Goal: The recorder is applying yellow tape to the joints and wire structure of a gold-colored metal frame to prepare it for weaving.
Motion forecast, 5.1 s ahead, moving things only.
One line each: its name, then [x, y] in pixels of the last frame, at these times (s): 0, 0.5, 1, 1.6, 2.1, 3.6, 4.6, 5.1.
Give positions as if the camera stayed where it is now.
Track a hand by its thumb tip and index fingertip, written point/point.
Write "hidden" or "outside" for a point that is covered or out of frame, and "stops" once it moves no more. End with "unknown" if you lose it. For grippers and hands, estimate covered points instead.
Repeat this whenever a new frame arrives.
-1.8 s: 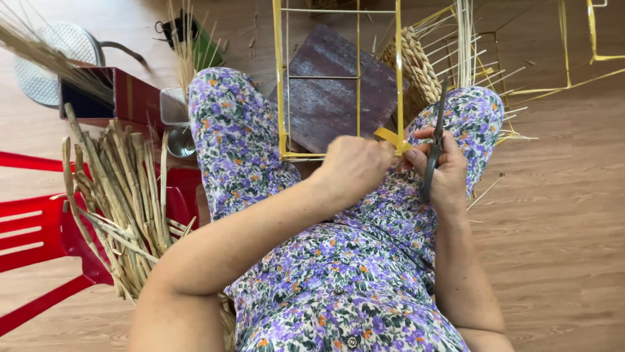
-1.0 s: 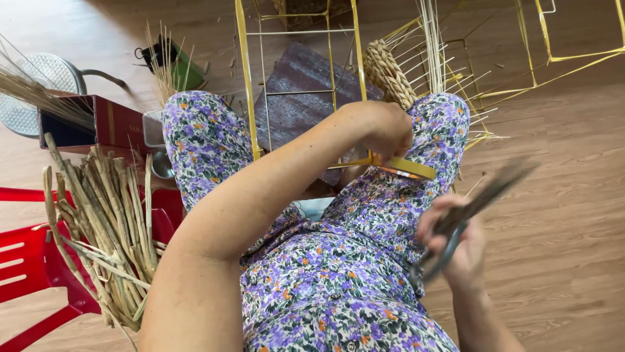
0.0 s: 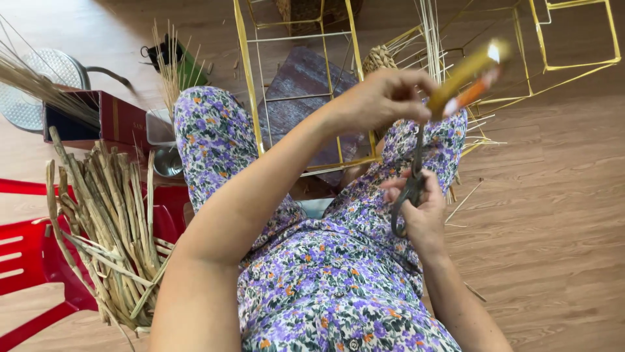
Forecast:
gold wire frame with yellow tape: [305, 80] [304, 79] [322, 67] [337, 102] [317, 110] [312, 103] [302, 98] [296, 102]
roll of yellow tape: [467, 80] [184, 91] [166, 151] [191, 161] [258, 284] [454, 153] [391, 148] [433, 162]
black-handled metal scissors: [415, 174] [379, 160] [450, 15] [513, 20] [434, 203] [536, 158] [449, 158] [477, 163]
left hand: [423, 119]/[436, 107] [205, 136]/[191, 111] [192, 195]/[179, 174] [207, 205]/[197, 181] [224, 335]/[233, 313] [285, 176]/[283, 172] [360, 177]/[371, 142] [409, 158]/[420, 125]
right hand: [387, 190]/[394, 177] [362, 154]/[375, 141] [398, 22]/outside [446, 30]/outside [405, 245]/[391, 190] [475, 175]/[493, 134] [408, 168]/[421, 134] [431, 173]/[451, 138]

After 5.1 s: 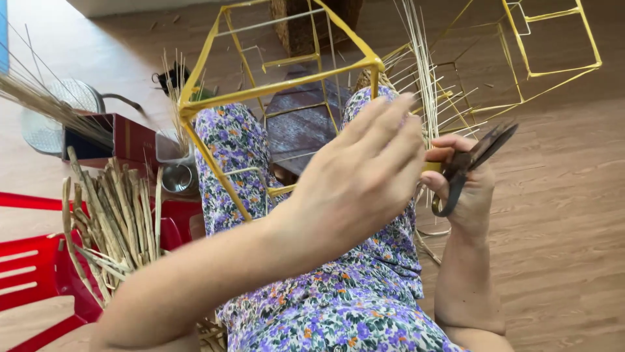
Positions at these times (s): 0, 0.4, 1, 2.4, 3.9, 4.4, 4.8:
gold wire frame with yellow tape: [285, 112] [285, 112] [285, 112] [295, 128] [267, 91] [271, 92] [287, 96]
roll of yellow tape: [426, 166] [430, 168] [437, 171] [64, 157] [360, 185] [417, 180] [442, 138]
black-handled metal scissors: [467, 164] [512, 183] [408, 225] [449, 59] [464, 174] [499, 164] [515, 143]
left hand: [393, 160]/[400, 130] [403, 174]/[403, 162] [414, 160]/[418, 147] [149, 221]/[113, 205] [238, 193]/[230, 187] [251, 188]/[244, 187] [266, 190]/[252, 182]
right hand: [424, 176]/[441, 143] [438, 196]/[485, 154] [392, 250]/[379, 217] [389, 87]/[387, 52] [423, 201]/[421, 151] [480, 186]/[466, 127] [458, 163]/[482, 114]

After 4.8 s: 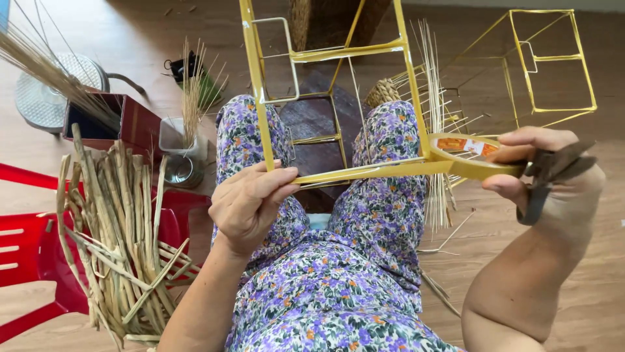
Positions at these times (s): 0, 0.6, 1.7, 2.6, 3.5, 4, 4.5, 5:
gold wire frame with yellow tape: [337, 90] [346, 82] [339, 77] [339, 77] [326, 80] [361, 81] [370, 58] [363, 52]
roll of yellow tape: [474, 156] [442, 144] [466, 157] [490, 162] outside [160, 144] [270, 172] [355, 206]
black-handled metal scissors: [547, 171] [526, 138] [525, 154] [426, 217] [474, 170] [452, 100] [469, 28] [419, 164]
left hand: [298, 180]/[287, 169] [312, 163]/[304, 147] [461, 145]/[457, 126] [435, 165]/[459, 158] [239, 115]/[211, 70] [191, 203]/[173, 185] [261, 225]/[261, 207] [310, 240]/[324, 221]
right hand: [487, 182]/[517, 139] [469, 157]/[489, 128] [464, 165]/[492, 130] [407, 251]/[397, 213] [421, 160]/[430, 141] [414, 109]/[415, 82] [441, 26]/[441, 5] [394, 190]/[381, 151]

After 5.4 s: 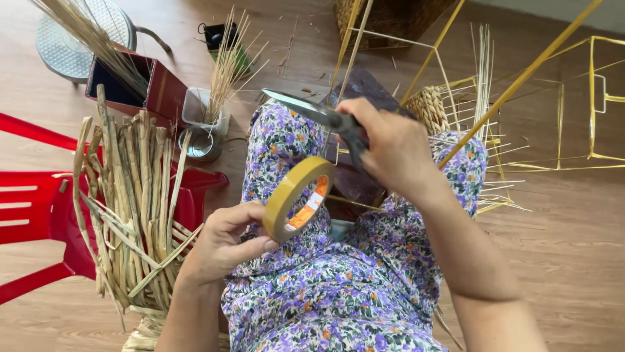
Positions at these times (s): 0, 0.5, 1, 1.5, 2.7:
gold wire frame with yellow tape: [430, 83] [419, 102] [373, 143] [368, 140] [340, 149]
roll of yellow tape: [298, 198] [245, 183] [215, 176] [228, 177] [281, 164]
black-handled metal scissors: [334, 121] [453, 82] [422, 171] [415, 187] [355, 153]
left hand: [273, 251]/[276, 231] [231, 232]/[231, 209] [212, 231]/[206, 206] [221, 237]/[219, 208] [225, 146]/[214, 125]
right hand: [343, 136]/[346, 110] [401, 87]/[423, 75] [385, 169]/[399, 166] [388, 186]/[396, 168] [318, 181]/[315, 149]

